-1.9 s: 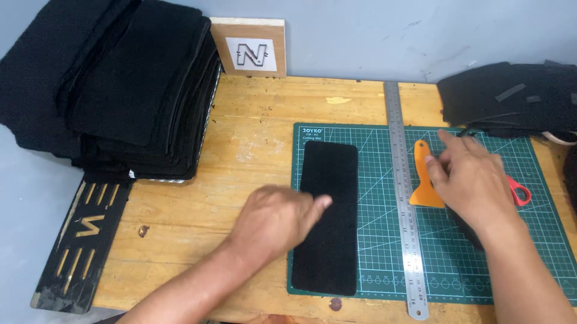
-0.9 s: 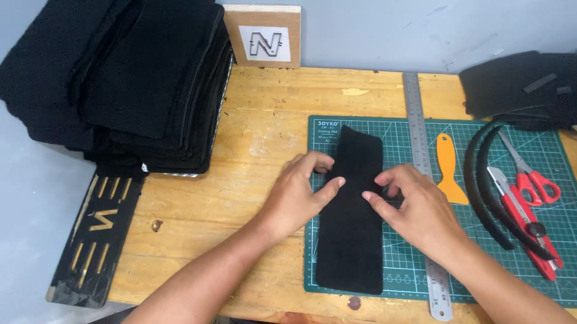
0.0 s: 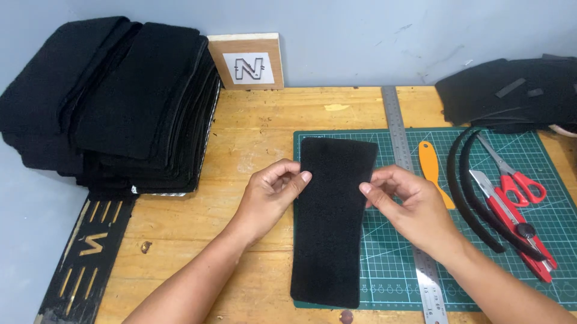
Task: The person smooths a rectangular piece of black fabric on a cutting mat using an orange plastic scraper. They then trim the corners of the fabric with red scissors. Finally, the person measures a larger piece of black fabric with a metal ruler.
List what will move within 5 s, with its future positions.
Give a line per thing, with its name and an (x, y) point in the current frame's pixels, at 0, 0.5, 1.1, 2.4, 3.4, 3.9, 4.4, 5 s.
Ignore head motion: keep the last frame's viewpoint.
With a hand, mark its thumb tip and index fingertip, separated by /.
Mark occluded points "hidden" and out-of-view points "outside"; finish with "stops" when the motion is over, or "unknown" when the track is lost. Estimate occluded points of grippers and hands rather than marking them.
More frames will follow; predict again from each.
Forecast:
rectangular black fabric piece: (330, 221) (333, 221) (319, 229) (315, 229) (319, 241) (309, 242) (305, 239) (303, 241)
left hand: (306, 176)/(304, 174) (307, 177)/(307, 175) (303, 172)/(305, 165) (299, 172)/(302, 166) (316, 182)/(324, 177) (309, 179)/(320, 168) (304, 176)/(315, 173) (301, 175)/(298, 191)
right hand: (368, 190)/(364, 183) (368, 186)/(372, 187) (357, 196)/(360, 200) (371, 190)/(368, 169) (369, 196)/(363, 191) (362, 195)/(368, 196) (452, 161)/(446, 156) (497, 176)/(526, 172)

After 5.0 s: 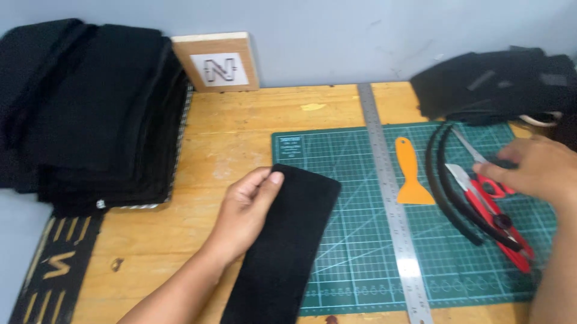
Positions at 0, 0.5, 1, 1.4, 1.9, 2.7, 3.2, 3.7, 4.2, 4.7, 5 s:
rectangular black fabric piece: (282, 247) (276, 250) (276, 251) (269, 262) (265, 274) stops
red-handled scissors: (483, 166) (490, 140) (496, 114) (354, 174) (324, 226) (319, 229) stops
left hand: (279, 177)/(277, 194) (282, 181)/(293, 174) (280, 180)/(281, 191) (290, 190)/(288, 207) (297, 209)/(306, 211) (299, 211)/(306, 217) (299, 212)/(306, 219) (299, 211)/(304, 222) (300, 212)/(307, 221) stops

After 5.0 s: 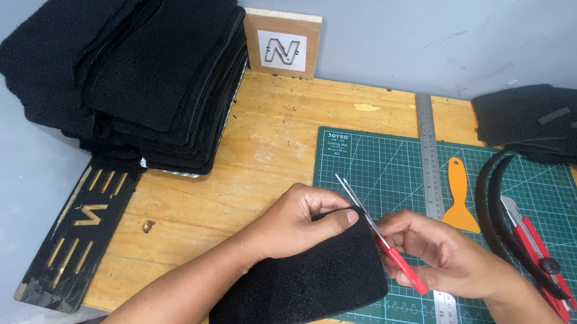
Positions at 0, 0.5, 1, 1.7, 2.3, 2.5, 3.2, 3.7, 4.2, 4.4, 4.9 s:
left hand: (354, 217)/(359, 225) (356, 219)/(361, 227) (356, 220)/(363, 226) (356, 221)/(361, 228) (357, 222)/(358, 232) (357, 222)/(359, 233) (358, 224)/(361, 235) (356, 223)/(360, 233) (357, 223)/(357, 235) stops

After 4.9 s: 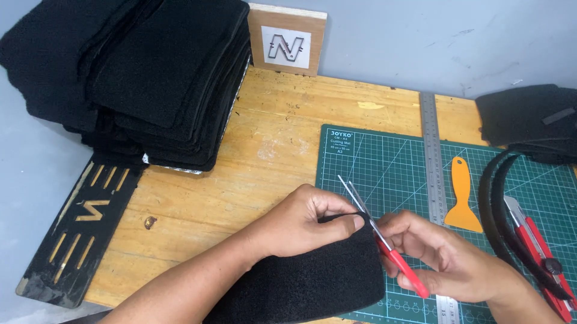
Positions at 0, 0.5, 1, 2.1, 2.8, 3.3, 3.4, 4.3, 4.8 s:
rectangular black fabric piece: (302, 274) (302, 275) (301, 273) (304, 265) (313, 241) (304, 245) (303, 246) (301, 265) (301, 264)
red-handled scissors: (386, 244) (385, 243) (389, 243) (392, 215) (411, 199) (382, 221) (384, 225) (382, 234) (381, 235)
left hand: (360, 222)/(360, 236) (361, 222)/(357, 237) (359, 220)/(362, 229) (354, 205)/(360, 208) (339, 174)/(346, 166) (333, 168)/(339, 165) (336, 173)/(342, 173) (354, 207)/(360, 213) (354, 208)/(359, 213)
right hand: (398, 282)/(380, 251) (396, 280)/(379, 251) (407, 280)/(383, 246) (397, 256)/(386, 217) (406, 234)/(403, 198) (384, 262)/(381, 218) (389, 266)/(382, 220) (390, 270)/(375, 231) (389, 271)/(372, 234)

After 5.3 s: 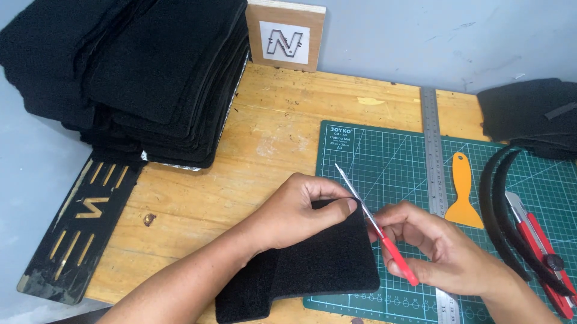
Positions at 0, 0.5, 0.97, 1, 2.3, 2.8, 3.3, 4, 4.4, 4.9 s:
rectangular black fabric piece: (300, 262) (300, 262) (300, 263) (300, 263) (300, 264) (303, 252) (306, 255) (315, 230) (325, 229) (349, 211)
red-handled scissors: (379, 231) (377, 230) (380, 233) (380, 233) (380, 234) (399, 201) (386, 212) (413, 195) (392, 200) (420, 176)
left hand: (353, 205)/(357, 212) (352, 206)/(357, 211) (354, 207)/(358, 212) (354, 207)/(358, 212) (355, 208)/(358, 213) (348, 186)/(349, 194) (350, 192)/(357, 193) (327, 156)/(334, 145) (331, 164)/(337, 149) (340, 177)/(343, 158)
right hand: (388, 269)/(373, 228) (390, 269)/(374, 227) (390, 270)/(374, 238) (390, 270)/(374, 238) (389, 271)/(373, 237) (401, 243)/(394, 203) (403, 248)/(388, 205) (413, 237)/(403, 198) (398, 237)/(392, 191) (415, 218)/(422, 170)

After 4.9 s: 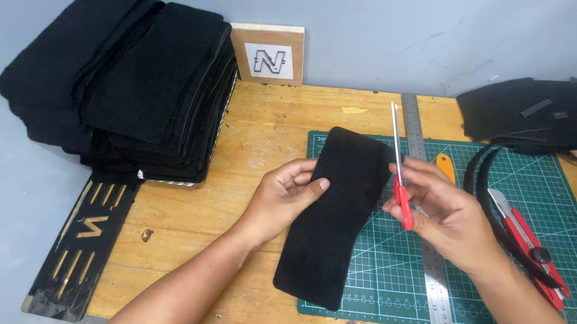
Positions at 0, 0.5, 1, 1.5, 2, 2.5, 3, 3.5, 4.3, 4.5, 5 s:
rectangular black fabric piece: (335, 216) (324, 227) (304, 240) (296, 243) (288, 249) (287, 252) stops
red-handled scissors: (399, 178) (389, 187) (371, 202) (367, 212) (375, 203) (365, 209) (364, 208) (366, 209) (373, 223) (370, 225) (366, 228)
left hand: (324, 184)/(327, 166) (318, 175)/(320, 163) (312, 168)/(318, 157) (309, 168)/(314, 164) (323, 182)/(328, 180) (329, 197)/(338, 193) (327, 199)/(341, 198) (332, 198)/(341, 201) (330, 192)/(337, 195) (332, 194)/(337, 198) (333, 197)/(339, 202)
right hand: (398, 219)/(400, 172) (391, 225)/(386, 180) (379, 242)/(366, 201) (376, 248)/(361, 207) (391, 246)/(372, 196) (380, 244)/(365, 201) (379, 238)/(364, 199) (383, 237)/(365, 202) (382, 258)/(364, 215) (379, 260)/(362, 218) (376, 265)/(358, 220)

